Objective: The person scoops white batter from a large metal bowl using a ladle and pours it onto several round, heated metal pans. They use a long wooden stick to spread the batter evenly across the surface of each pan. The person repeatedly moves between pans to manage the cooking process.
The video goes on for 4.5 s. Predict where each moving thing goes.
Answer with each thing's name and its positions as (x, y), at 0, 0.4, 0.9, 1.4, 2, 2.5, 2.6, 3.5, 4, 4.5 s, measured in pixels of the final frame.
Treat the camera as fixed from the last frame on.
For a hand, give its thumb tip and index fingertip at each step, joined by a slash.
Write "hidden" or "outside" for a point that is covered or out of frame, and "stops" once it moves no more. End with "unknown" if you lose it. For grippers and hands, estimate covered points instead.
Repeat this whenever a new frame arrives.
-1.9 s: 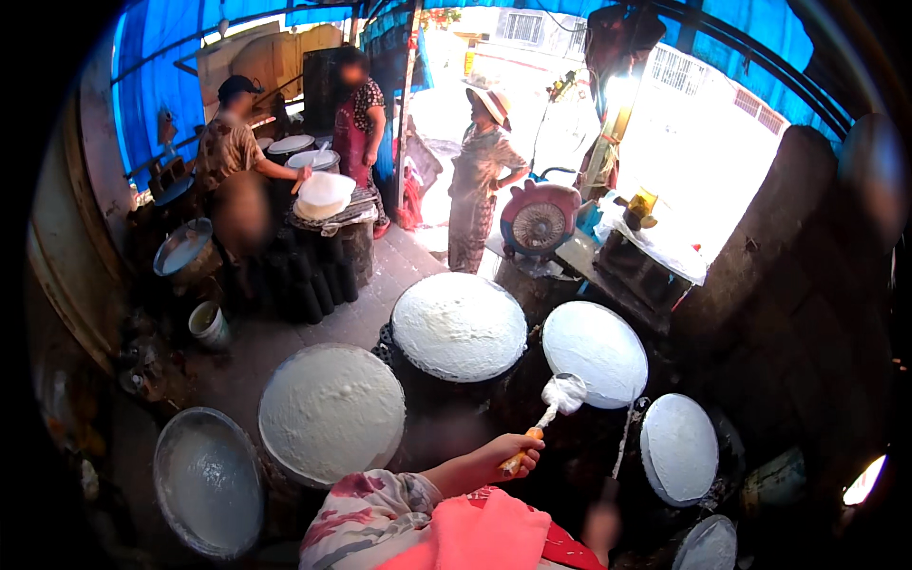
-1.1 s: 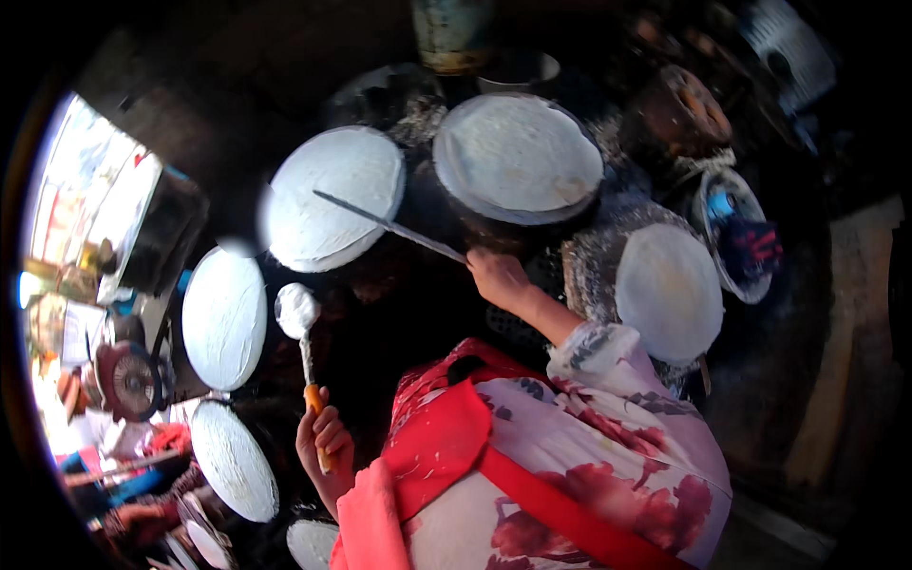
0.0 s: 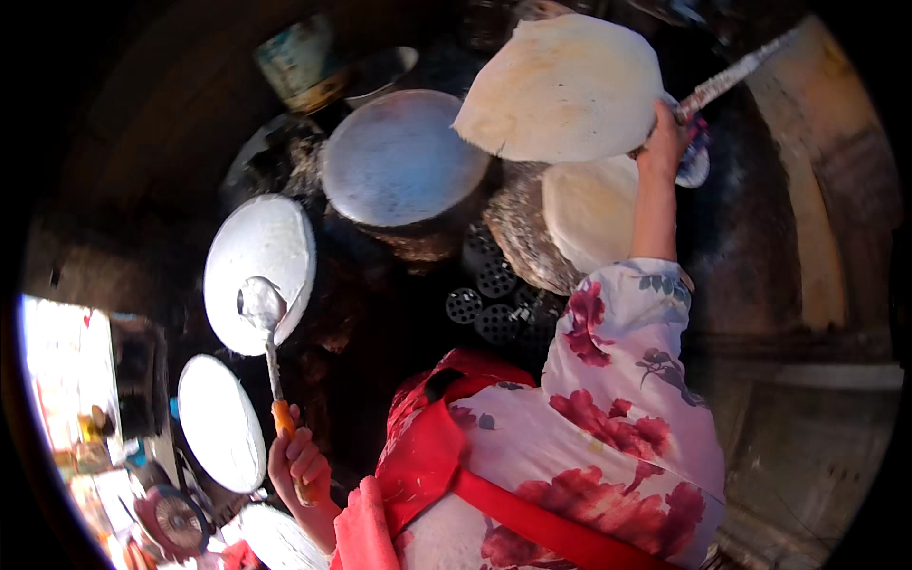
metal ladle with orange handle: (275, 373) (335, 242) (436, 151) (414, 150) (368, 149) (334, 172) (328, 172) (311, 207) (306, 252) (287, 242)
long flat spreading stick: (735, 73) (686, 233) (531, 172) (458, 163) (441, 144) (426, 134) (455, 123) (393, 156) (406, 168) (405, 186)
thin round pancake: (563, 90) (610, 218) stops
left hand: (280, 437)/(293, 411) (314, 287)/(341, 270) (437, 185)/(433, 184) (412, 189)/(401, 172) (371, 187)/(357, 167) (345, 206)/(327, 189) (342, 210)/(324, 193) (328, 246)/(310, 239) (325, 297)/(307, 280) (310, 285)/(295, 272)
right hand: (657, 101)/(656, 101) (649, 273)/(648, 277) (536, 240)/(538, 251) (459, 222)/(466, 222) (453, 206)/(457, 204) (457, 184)/(459, 186) (467, 182)/(470, 184) (462, 186)/(460, 186) (476, 179)/(475, 180) (487, 197)/(485, 197)

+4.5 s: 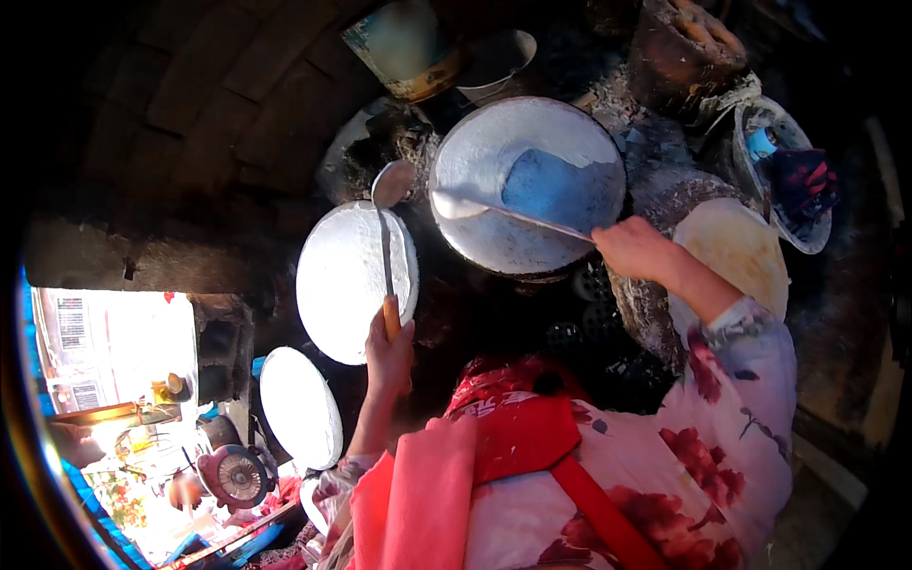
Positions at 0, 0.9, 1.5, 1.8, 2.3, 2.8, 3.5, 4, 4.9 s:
metal ladle with orange handle: (388, 271) (360, 292) (379, 278) (391, 280) (418, 274) (426, 279) (438, 284) (427, 274) (440, 232)
long flat spreading stick: (523, 218) (544, 248) (528, 249) (549, 252) (599, 201) (596, 191) (536, 188) (587, 175) (533, 198)
left hand: (411, 323)/(395, 302) (378, 348)/(370, 321) (391, 334)/(390, 313) (402, 330)/(406, 316) (423, 323)/(428, 308) (432, 325)/(436, 315) (438, 327)/(445, 316) (430, 312)/(436, 309) (448, 265)/(446, 264)
right hand: (613, 248)/(610, 245) (544, 323)/(544, 327) (556, 323)/(561, 325) (581, 330)/(586, 329) (632, 271)/(635, 278) (610, 247)/(610, 246) (581, 251)/(583, 251) (599, 241)/(602, 238) (526, 277)/(534, 279)

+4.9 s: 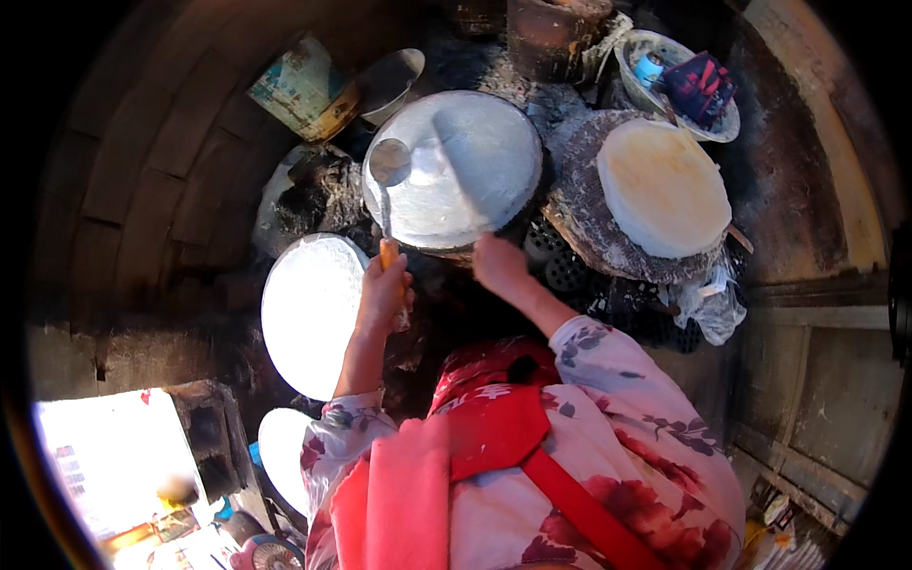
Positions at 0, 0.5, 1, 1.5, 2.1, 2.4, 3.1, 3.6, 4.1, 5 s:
metal ladle with orange handle: (386, 228) (375, 242) (355, 383) (445, 518) outside outside (709, 539) outside outside outside
long flat spreading stick: (459, 178) (377, 174) (466, 178) (446, 209) (431, 342) (516, 546) outside outside (675, 562) (816, 190)
thin round pancake: hidden hidden hidden outside outside outside outside outside (665, 512) (742, 246)
left hand: (403, 255)/(400, 258) (366, 267)/(386, 258) (368, 431)/(375, 403) (468, 536)/(467, 515) outside outside (717, 527)/(707, 532) outside outside outside
right hand: (478, 251)/(485, 252) (444, 251)/(451, 247) (512, 217)/(519, 220) (513, 231)/(522, 224) (508, 327)/(518, 319) (533, 512)/(528, 511) (573, 569)/(570, 569) outside (672, 515)/(665, 491) (792, 243)/(790, 246)

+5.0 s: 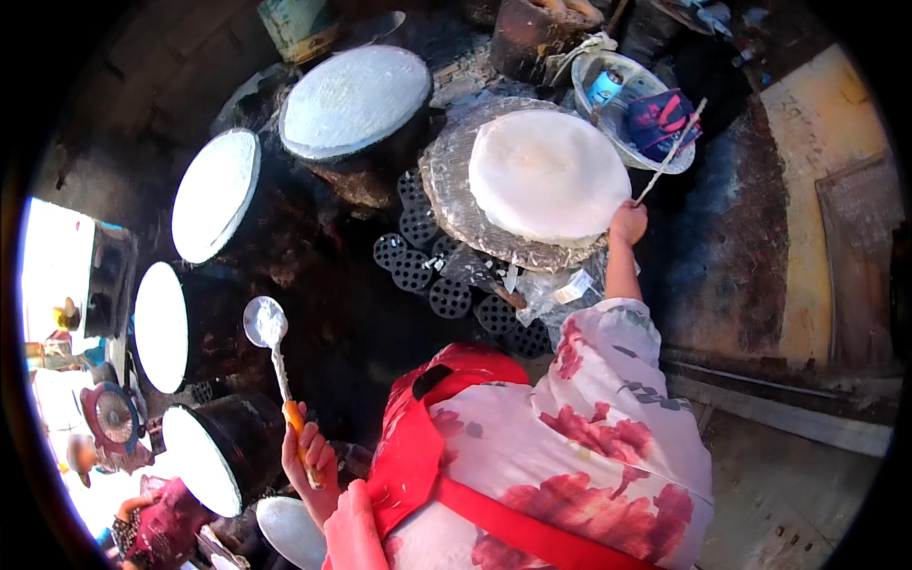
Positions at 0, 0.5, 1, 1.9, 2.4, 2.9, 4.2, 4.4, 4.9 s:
metal ladle with orange handle: (284, 385) (304, 455) (445, 501) (447, 551) (476, 530) (339, 543) (300, 492) (302, 491) (326, 498)
long flat spreading stick: (671, 152) (306, 311) (382, 388) (409, 547) (388, 519) (277, 441) (254, 424) (265, 459) (251, 440)
thin round pancake: (549, 174) (502, 161) hidden hidden hidden hidden hidden hidden hidden
left hand: (286, 426)/(298, 404) (335, 477)/(330, 454) (457, 488)/(460, 491) (482, 539)/(462, 529) (482, 507)/(485, 499) (363, 549)/(344, 529) (320, 472)/(317, 492) (321, 471)/(318, 489) (346, 475)/(344, 494)
right hand: (630, 199)/(633, 207) (372, 285)/(378, 278) (377, 331)/(373, 321) (410, 492)/(425, 473) (388, 464)/(395, 448) (312, 409)/(319, 403) (282, 398)/(286, 393) (287, 421)/(288, 417) (273, 407)/(275, 403)

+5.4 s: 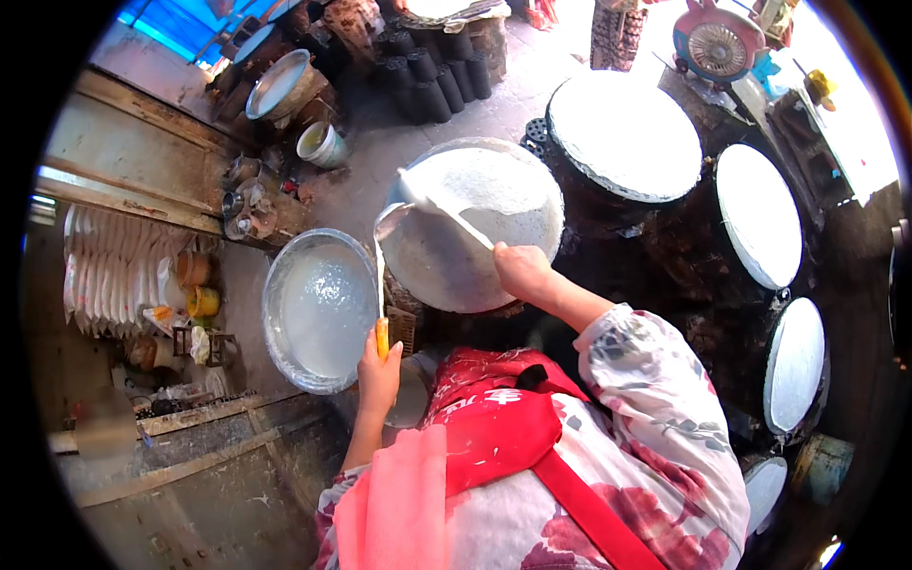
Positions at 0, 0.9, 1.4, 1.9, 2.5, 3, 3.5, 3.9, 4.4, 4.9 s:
metal ladle with orange handle: (380, 292) (367, 340) (377, 343) (373, 324) (358, 330) (375, 318) (379, 332) (382, 330) (402, 312) (389, 311)
long flat spreading stick: (449, 212) (461, 214) (471, 268) (515, 297) (476, 294) (526, 231) (502, 165) (569, 194) (507, 211) (500, 233)
left hand: (398, 344)/(378, 322) (395, 385)/(386, 377) (400, 387)/(392, 378) (401, 385)/(384, 361) (373, 377)/(377, 366) (381, 360)/(389, 348) (386, 373)/(394, 361) (383, 368)/(396, 355) (402, 348)/(415, 337) (392, 345)/(401, 339)
right hand: (508, 258)/(510, 253) (545, 229)/(541, 224) (572, 274)/(569, 270) (553, 360)/(558, 352) (522, 353)/(531, 354) (562, 293)/(568, 297) (556, 210)/(557, 212) (589, 264)/(591, 266) (553, 268)/(555, 267) (570, 270)/(574, 268)

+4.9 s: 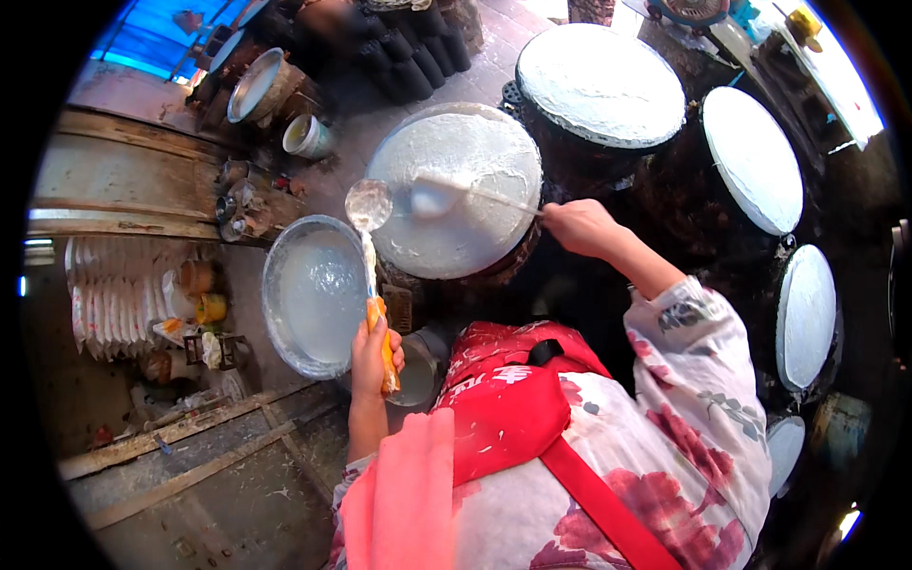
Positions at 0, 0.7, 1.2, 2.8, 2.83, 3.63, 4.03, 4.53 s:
metal ladle with orange handle: (372, 282) (390, 277) (333, 296) (426, 211) (443, 208) (714, 198) (722, 205) (714, 236)
long flat spreading stick: (480, 194) (443, 228) (472, 176) (605, 207) (618, 214) (786, 223) (870, 290) hidden
thin round pancake: (807, 316) (807, 316) (807, 316) (807, 316) (807, 316) (807, 316) (835, 314) (764, 544)
left hand: (377, 315)/(388, 310) (390, 309)/(405, 306) (321, 328)/(344, 315) (395, 240)/(432, 239) (409, 235)/(447, 235) (688, 197)/(701, 215) (698, 203)/(706, 221) (686, 225)/(692, 246)
right hand: (557, 225)/(561, 223) (467, 298)/(476, 300) (500, 245)/(504, 248) (617, 295)/(627, 301) (627, 291)/(636, 297) (780, 285)/(784, 285) (846, 318)/(843, 320) outside

